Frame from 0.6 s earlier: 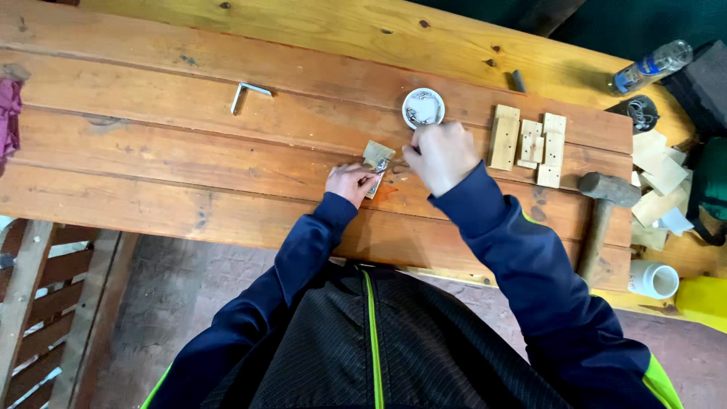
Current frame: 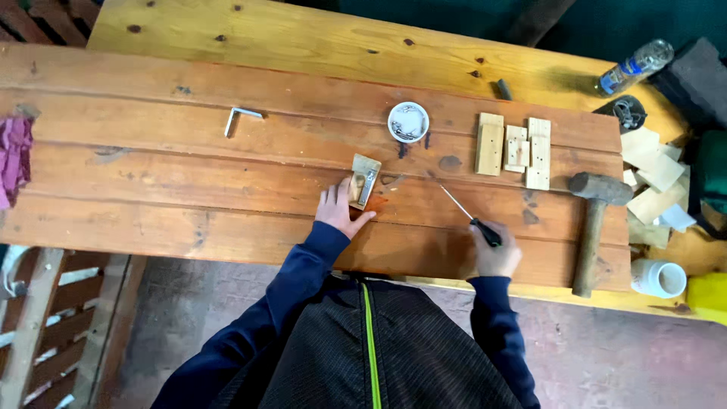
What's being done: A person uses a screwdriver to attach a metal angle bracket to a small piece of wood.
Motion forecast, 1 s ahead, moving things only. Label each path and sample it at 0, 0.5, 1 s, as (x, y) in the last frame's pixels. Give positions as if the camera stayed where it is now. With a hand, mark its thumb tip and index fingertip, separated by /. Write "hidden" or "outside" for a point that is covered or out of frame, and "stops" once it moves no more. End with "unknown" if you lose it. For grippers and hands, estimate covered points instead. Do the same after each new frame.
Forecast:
small wood assembly with attached metal angle bracket: (363, 182) (364, 183) (352, 194)
left hand: (373, 213)/(349, 178) (364, 213)/(347, 187) (331, 203)/(317, 185)
right hand: (468, 225)/(482, 221) (374, 218)/(366, 197) (353, 224)/(361, 216)

